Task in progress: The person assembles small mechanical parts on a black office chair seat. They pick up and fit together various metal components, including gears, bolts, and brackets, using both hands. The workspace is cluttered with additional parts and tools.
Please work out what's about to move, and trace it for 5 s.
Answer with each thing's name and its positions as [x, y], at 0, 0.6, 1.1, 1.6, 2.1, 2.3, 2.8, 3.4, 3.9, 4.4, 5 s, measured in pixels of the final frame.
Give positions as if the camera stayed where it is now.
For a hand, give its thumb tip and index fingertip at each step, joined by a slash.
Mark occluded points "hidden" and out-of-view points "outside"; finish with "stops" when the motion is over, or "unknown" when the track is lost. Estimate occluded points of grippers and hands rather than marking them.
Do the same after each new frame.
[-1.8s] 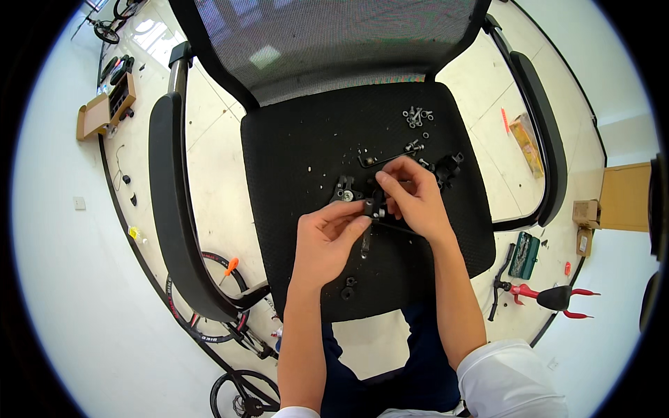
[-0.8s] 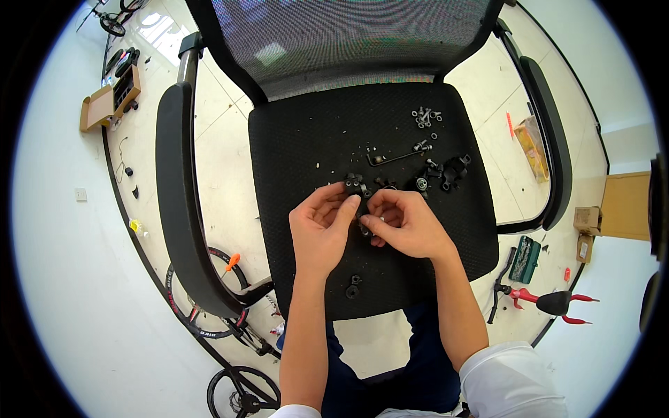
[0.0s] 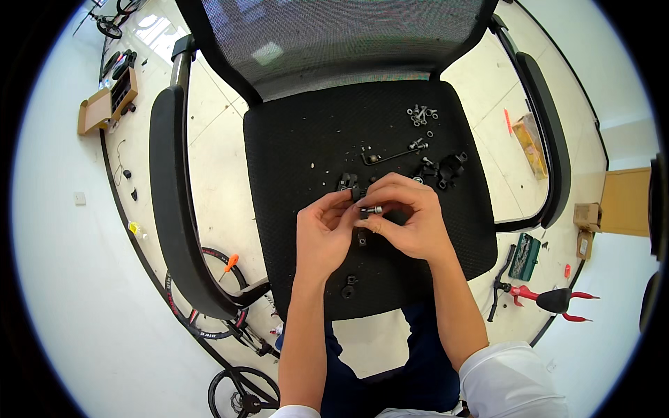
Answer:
black mounting bracket with bolts: [361, 211] [360, 211] [360, 209] [361, 196] [351, 188] [352, 187] [346, 186] [347, 191] [347, 190] [347, 203] [338, 204]
left hand: [356, 207]/[354, 192] [358, 209]/[359, 200] [364, 220]/[372, 219] [371, 202]/[381, 215] [348, 194]/[362, 205] [338, 192]/[354, 203] [333, 190]/[347, 202] [329, 189]/[335, 193] [329, 190]/[336, 196] [327, 198]/[333, 205] [320, 203]/[324, 207]
right hand: [364, 224]/[363, 202] [361, 215]/[365, 200] [349, 210]/[355, 194] [360, 183]/[360, 174] [364, 191]/[365, 178] [366, 198]/[367, 184] [385, 182]/[375, 178] [376, 188]/[367, 207] [388, 171]/[374, 187] [383, 191]/[372, 200] [363, 195]/[359, 213]

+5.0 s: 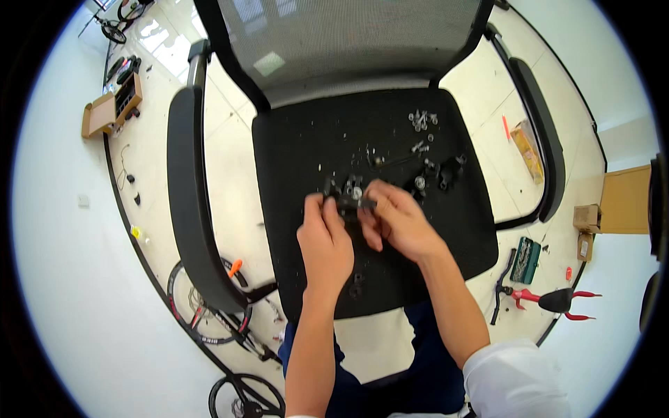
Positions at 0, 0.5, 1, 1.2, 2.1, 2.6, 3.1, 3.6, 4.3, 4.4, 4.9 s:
black mounting bracket with bolts: [347, 202] [349, 200] [363, 210] [370, 201] [379, 227] [370, 215] [368, 219] [365, 215] [369, 220] [370, 209] [376, 218]
left hand: [331, 201]/[333, 206] [327, 199]/[332, 201] [340, 200]/[339, 189] [343, 205]/[340, 194] [379, 224]/[352, 204] [370, 217]/[357, 199] [367, 218]/[357, 201] [365, 215]/[354, 198] [371, 211]/[360, 193] [369, 206]/[357, 189] [375, 215]/[363, 197]
right hand: [372, 193]/[367, 210] [370, 189]/[367, 202] [368, 197]/[361, 224] [380, 181]/[373, 204] [378, 198]/[375, 213] [379, 193]/[380, 204] [379, 195]/[377, 201] [375, 200]/[371, 195] [379, 193]/[379, 204] [377, 195]/[377, 203] [379, 202]/[378, 194]

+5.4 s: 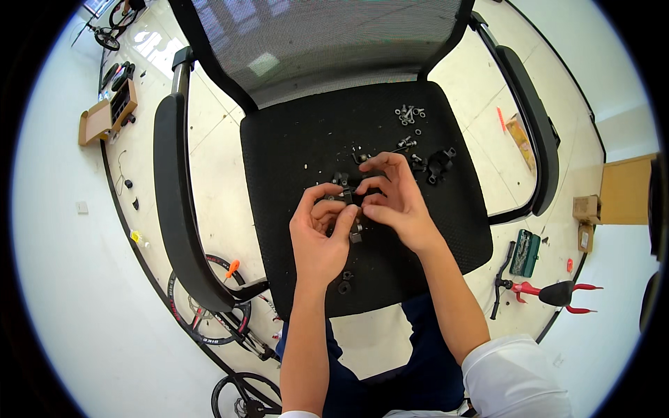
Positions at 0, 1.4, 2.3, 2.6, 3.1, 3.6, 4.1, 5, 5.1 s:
black mounting bracket with bolts: [353, 214] [326, 215] [342, 213] [339, 214] [365, 216] [385, 224] [378, 213] [369, 217] [369, 218]
black cylindrical caliper body: [439, 163] [447, 160] [451, 159] [451, 159] [435, 151] [434, 145] [450, 150] [387, 191] [387, 190]
black caliper arm with silver nut: [408, 178] [408, 178] [408, 178] [408, 178] [408, 178] [404, 167] [401, 161] stops
left hand: [353, 210]/[341, 193] [322, 201]/[323, 193] [335, 196]/[336, 190] [334, 199]/[333, 195] [361, 204]/[357, 196] [386, 219]/[376, 208] [375, 204]/[375, 198] [363, 202]/[358, 195] [363, 200]/[359, 194]
right hand: [372, 197]/[369, 169] [440, 168]/[443, 162] [373, 376]/[371, 366] [439, 178]/[449, 178] [426, 169]/[439, 156] [411, 183]/[418, 162] [427, 157]/[439, 150] [380, 211]/[373, 195] [378, 209]/[376, 183]

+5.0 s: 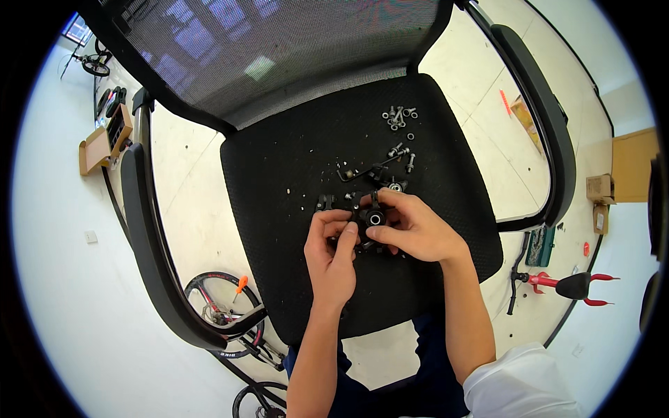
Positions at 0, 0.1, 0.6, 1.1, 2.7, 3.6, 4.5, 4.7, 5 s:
black mounting bracket with bolts: [361, 240] [361, 242] [357, 244] [356, 243] [342, 255] [331, 259] [324, 283] stops
black cylindrical caliper body: [373, 217] [372, 218] [372, 210] [365, 216] [353, 239] [348, 229] [368, 218] stops
black brake caliper with silver screw: [326, 205] [326, 205] [326, 205] [326, 205] [326, 205] [326, 205] [323, 223] [329, 217] [338, 210]
left hand: [352, 225]/[347, 216] [352, 223]/[348, 216] [345, 220]/[347, 212] [336, 215]/[349, 212] [312, 213]/[337, 222] [297, 221]/[318, 239] [303, 230]/[307, 236] [310, 233]/[315, 236] [319, 254]/[307, 236]
right hand: [371, 235]/[364, 215] [368, 233]/[366, 202] [374, 225]/[369, 194] [375, 236]/[371, 204] [363, 248]/[358, 229] [345, 245]/[347, 214] [324, 235]/[323, 205] [333, 228]/[332, 198] [352, 221]/[343, 188]

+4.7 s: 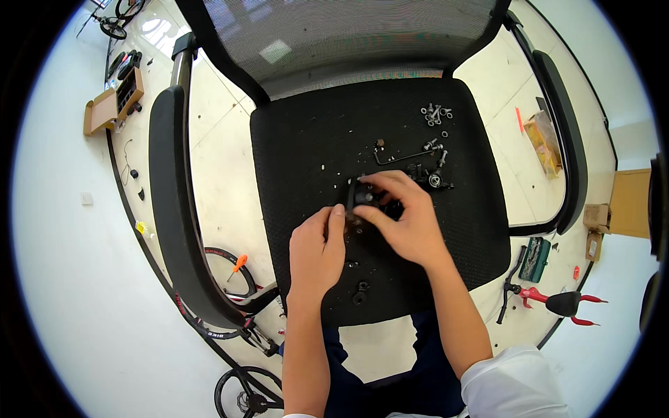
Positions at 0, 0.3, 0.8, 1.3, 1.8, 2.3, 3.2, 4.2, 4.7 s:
black mounting bracket with bolts: [349, 262] [349, 262] [349, 262] [349, 262] [349, 262] [349, 262] [375, 263] [352, 223] [349, 226]
black cylindrical caliper body: [395, 207] [395, 207] [395, 207] [395, 207] [395, 207] [395, 207] [422, 182] [375, 229] [371, 232]
left hand: [339, 212]/[340, 217] [345, 234]/[333, 215] [340, 251]/[329, 247] [364, 242]/[347, 241] [370, 215]/[340, 199] [356, 216]/[342, 202] [355, 265]/[351, 251] [346, 219]/[342, 202] [346, 219]/[347, 199]
right hand: [365, 210]/[367, 179] [387, 204]/[381, 171] [359, 221]/[358, 194] [423, 189]/[428, 175] [422, 184]/[428, 173] [430, 196]/[434, 178] [423, 197]/[424, 171] [386, 243]/[380, 216] [384, 246]/[375, 220]

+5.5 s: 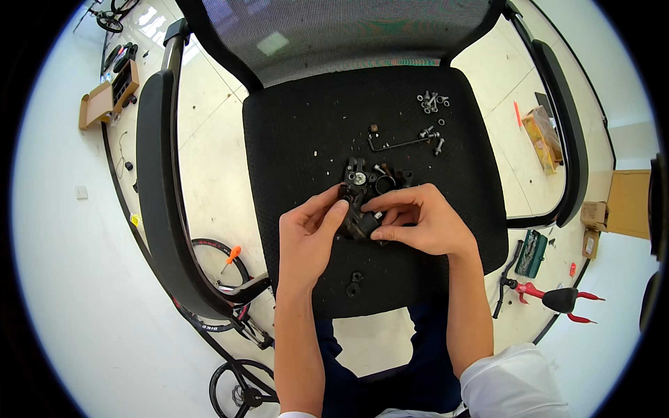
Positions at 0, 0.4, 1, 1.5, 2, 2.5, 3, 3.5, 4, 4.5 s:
black mounting bracket with bolts: [346, 212] [332, 211] [330, 210] [335, 210] [333, 210] [329, 210] [329, 210] [328, 216] [316, 210] [326, 182]
black cylindrical caliper body: [363, 222] [354, 217] [352, 214] [360, 214] [357, 215] [355, 214] [353, 212] [350, 217] [346, 200] [359, 181]
left hand: [342, 201]/[342, 185] [326, 198]/[326, 187] [323, 194]/[326, 184] [328, 198]/[331, 182] [325, 201]/[329, 184] [321, 202]/[324, 185] [322, 197]/[324, 183] [326, 191]/[324, 187] [310, 188]/[312, 182] [353, 205]/[338, 187]
right hand: [378, 237]/[367, 210] [377, 232]/[366, 201] [379, 227]/[372, 205] [389, 227]/[380, 204] [388, 225]/[378, 206] [384, 222]/[377, 208] [381, 223]/[374, 211] [369, 235]/[358, 205] [361, 224]/[350, 184] [371, 206]/[369, 171]

